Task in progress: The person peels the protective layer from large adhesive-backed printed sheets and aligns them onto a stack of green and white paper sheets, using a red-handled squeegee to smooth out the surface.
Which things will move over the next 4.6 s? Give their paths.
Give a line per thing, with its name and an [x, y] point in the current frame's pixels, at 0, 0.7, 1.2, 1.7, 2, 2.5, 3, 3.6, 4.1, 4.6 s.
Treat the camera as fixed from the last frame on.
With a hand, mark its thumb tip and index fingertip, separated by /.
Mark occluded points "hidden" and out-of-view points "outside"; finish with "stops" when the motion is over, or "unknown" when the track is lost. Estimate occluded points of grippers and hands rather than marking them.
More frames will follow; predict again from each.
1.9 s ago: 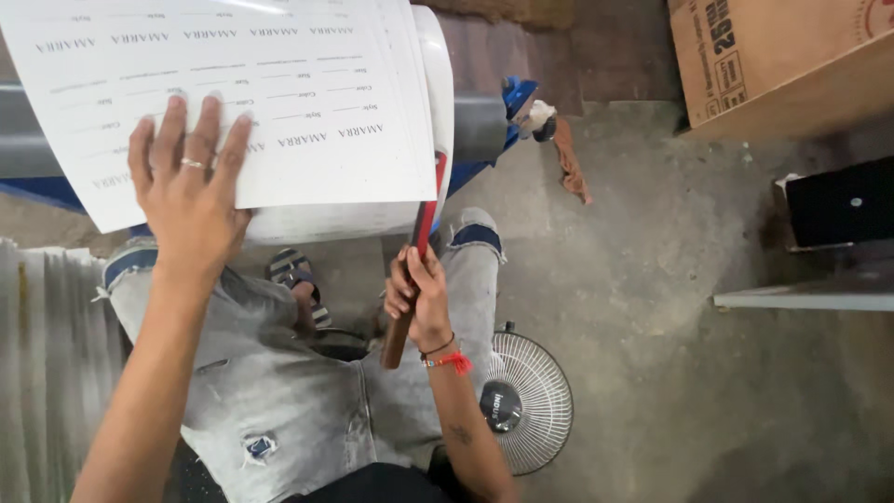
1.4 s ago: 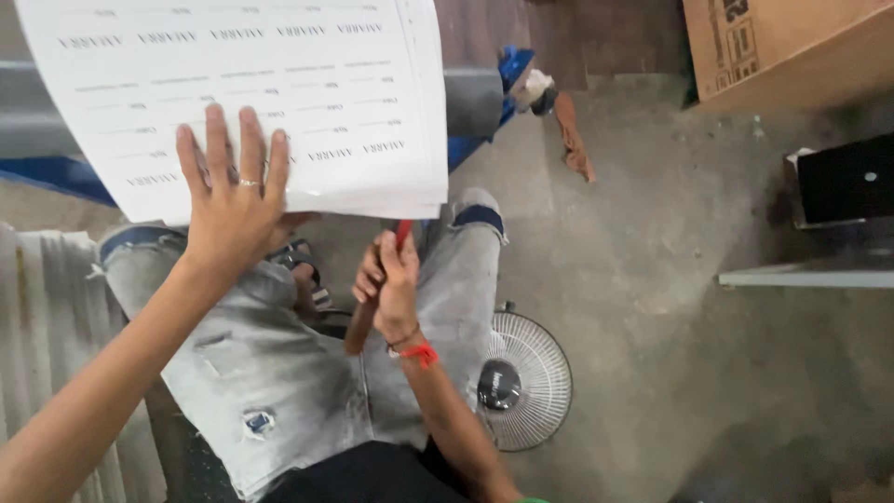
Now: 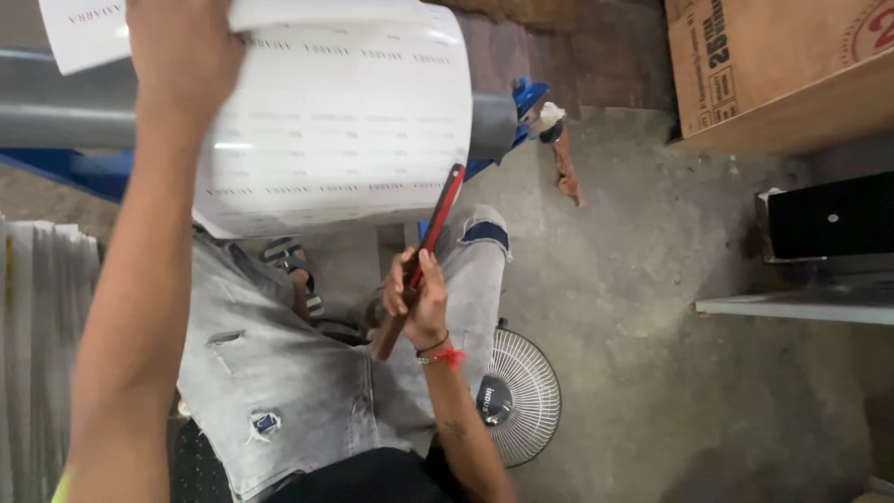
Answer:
red and black blade tool with wooden handle: [419, 261] [432, 242] [348, 276] [404, 263] [406, 268] [371, 251] [393, 241] [465, 215] [386, 248] [410, 224]
stack of glossy printed white sheets: [244, 17] [266, 63] [282, 97] [262, 5] [268, 77] [285, 83] [296, 75] [309, 65] [318, 78] [311, 78]
right hand: [426, 252]/[406, 257] [443, 226]/[424, 235] [338, 245]/[332, 270] [403, 253]/[393, 273] [405, 260]/[393, 280] [391, 194]/[377, 222] [390, 229]/[380, 250] [476, 191]/[458, 204] [397, 199]/[381, 219] [405, 223]/[398, 244]

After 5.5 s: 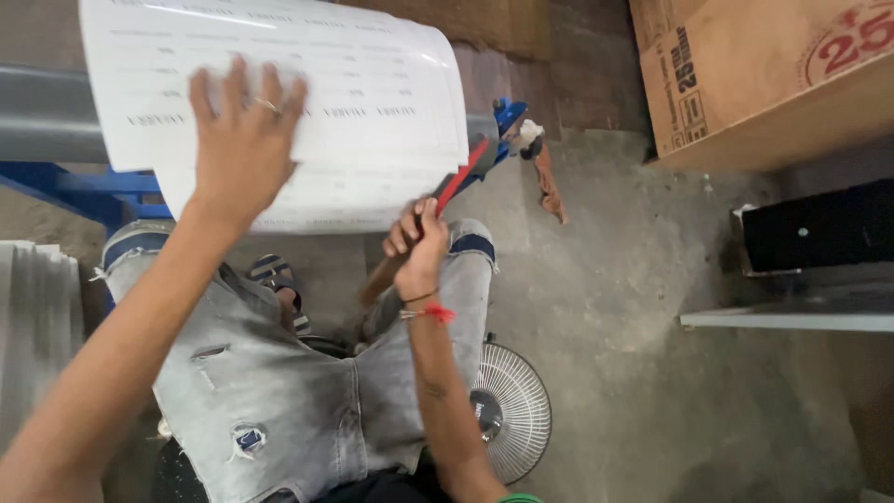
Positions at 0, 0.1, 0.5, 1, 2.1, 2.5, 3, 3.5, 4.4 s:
red and black blade tool with wooden handle: [426, 219] [353, 260] [417, 240] [463, 222] [465, 293] [424, 275] [401, 306] [386, 314] [402, 214]
stack of glossy printed white sheets: [272, 84] [286, 90] [276, 104] [288, 124] [303, 135] [294, 141] [268, 164] [224, 31] [231, 70]
left hand: [300, 162]/[299, 85] [317, 185]/[309, 105] [281, 172]/[303, 125] [290, 160]/[307, 123] [282, 139]/[297, 103] [284, 144]/[294, 107] [273, 253]/[280, 217] [210, 34]/[207, 35] [245, 116]/[235, 57]
right hand: [416, 205]/[404, 219] [363, 216]/[361, 231] [415, 238]/[414, 260] [461, 223]/[463, 223] [448, 305]/[447, 302] [434, 275]/[426, 300] [416, 289]/[400, 324] [396, 294]/[379, 327] [424, 196]/[404, 200]

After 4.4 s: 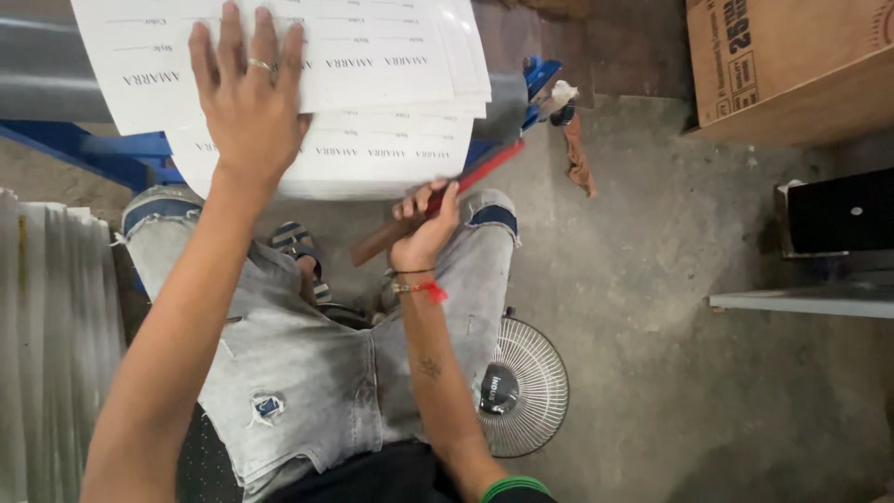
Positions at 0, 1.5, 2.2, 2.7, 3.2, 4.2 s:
red and black blade tool with wooden handle: [436, 203] [414, 286] [425, 259] [368, 259] [396, 252] [381, 274]
stack of glossy printed white sheets: [279, 56] [288, 3] [268, 19] [300, 83] [299, 85] [297, 91]
left hand: [289, 102]/[285, 42] [283, 5]/[278, 2] [254, 50]/outside [299, 137]/[317, 99] unknown
right hand: [459, 185]/[438, 189] [407, 282]/[407, 299] [422, 252]/[414, 266] [389, 199]/[381, 220] [388, 243]/[384, 261] [369, 247]/[365, 267]

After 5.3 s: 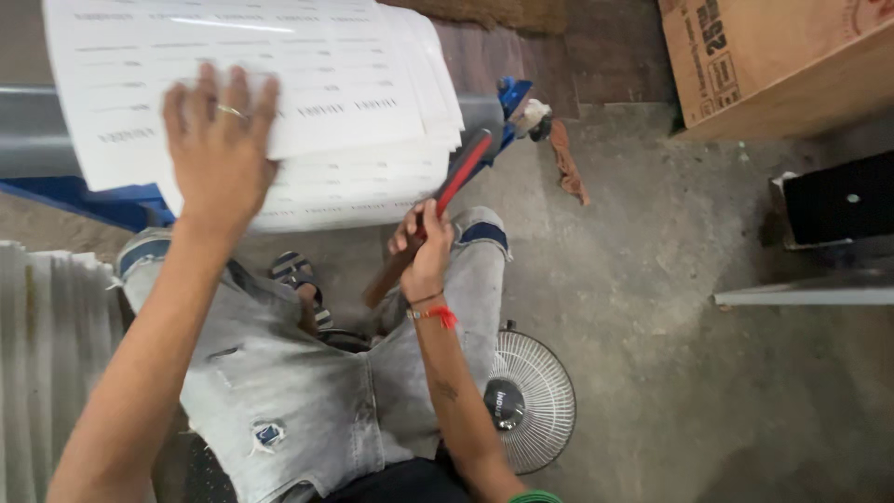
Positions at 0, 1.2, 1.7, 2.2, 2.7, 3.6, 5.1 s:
red and black blade tool with wooden handle: [427, 219] [407, 267] [340, 278] [368, 246] [389, 285] [358, 291] [404, 270]
stack of glossy printed white sheets: [251, 84] [243, 99] [269, 111] [240, 33] [226, 113] [265, 130] [266, 110]
left hand: [247, 137]/[261, 93] [238, 148]/[229, 108] [279, 178]/[295, 142] [221, 53]/[227, 15] [230, 173]/[223, 129] [287, 222]/[275, 154] [282, 187]/[286, 137]
right hand: [423, 204]/[410, 217] [400, 261]/[395, 276] [347, 232]/[341, 252] [361, 242]/[360, 263] [389, 268]/[386, 283] [338, 257]/[343, 276] [403, 248]/[391, 259]

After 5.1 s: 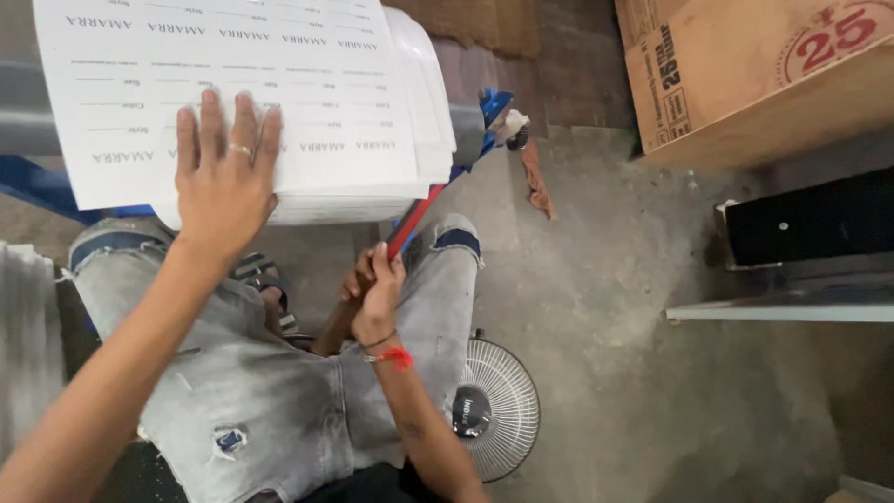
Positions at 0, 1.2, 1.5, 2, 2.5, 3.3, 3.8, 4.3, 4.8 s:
red and black blade tool with wooden handle: [384, 258] [359, 339] [367, 440] stops
stack of glossy printed white sheets: [244, 95] [254, 152] [256, 154] [273, 185] [340, 186] [238, 235] [323, 211] [400, 212] [298, 234]
left hand: [261, 175]/[266, 124] [265, 221]/[277, 178] [271, 240]/[283, 195] [300, 385]/[308, 325] [180, 315]/[234, 259] [74, 374]/[83, 378] [16, 347]/[32, 302] [232, 279]/[223, 248] [208, 239]/[173, 184]
right hand: [384, 239]/[372, 251] [364, 326]/[371, 340] [398, 433]/[389, 419] [415, 267]/[417, 239] [439, 286]/[440, 258] [489, 232]/[470, 207] [598, 300]/[590, 255] [621, 330]/[611, 296] [406, 433]/[439, 382]

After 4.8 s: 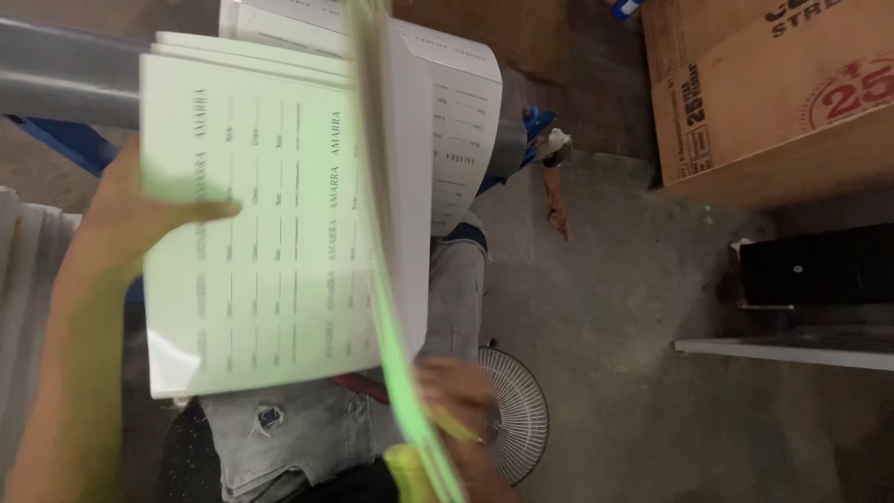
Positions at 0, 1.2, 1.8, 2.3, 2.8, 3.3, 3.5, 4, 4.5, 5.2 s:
red and black blade tool with wooden handle: [374, 391] [438, 394] [446, 374] [484, 408] [489, 260] [561, 186] [596, 149] [353, 406] [372, 379] [372, 379]
stack of glossy printed white sheets: [314, 217] [326, 244] [342, 254] [335, 254] [358, 241] [312, 240] [316, 218] [290, 196] [410, 194] [322, 166]
left hand: [223, 214]/[192, 156] [390, 309]/[390, 312] [408, 324]/[411, 330] [401, 321]/[412, 339] [408, 337]/[412, 376] [366, 362]/[381, 366] [355, 338]/[367, 349] [343, 291]/[361, 308] [339, 318]/[330, 298] [235, 189]/[230, 164]
right hand: [407, 429]/[445, 380] [463, 428]/[467, 402] [442, 399]/[458, 395] [520, 402]/[533, 405] [486, 268]/[506, 268] [637, 124]/[621, 160] [600, 207]/[598, 215] [419, 410]/[424, 371] [579, 293]/[570, 262] [435, 220]/[455, 199]

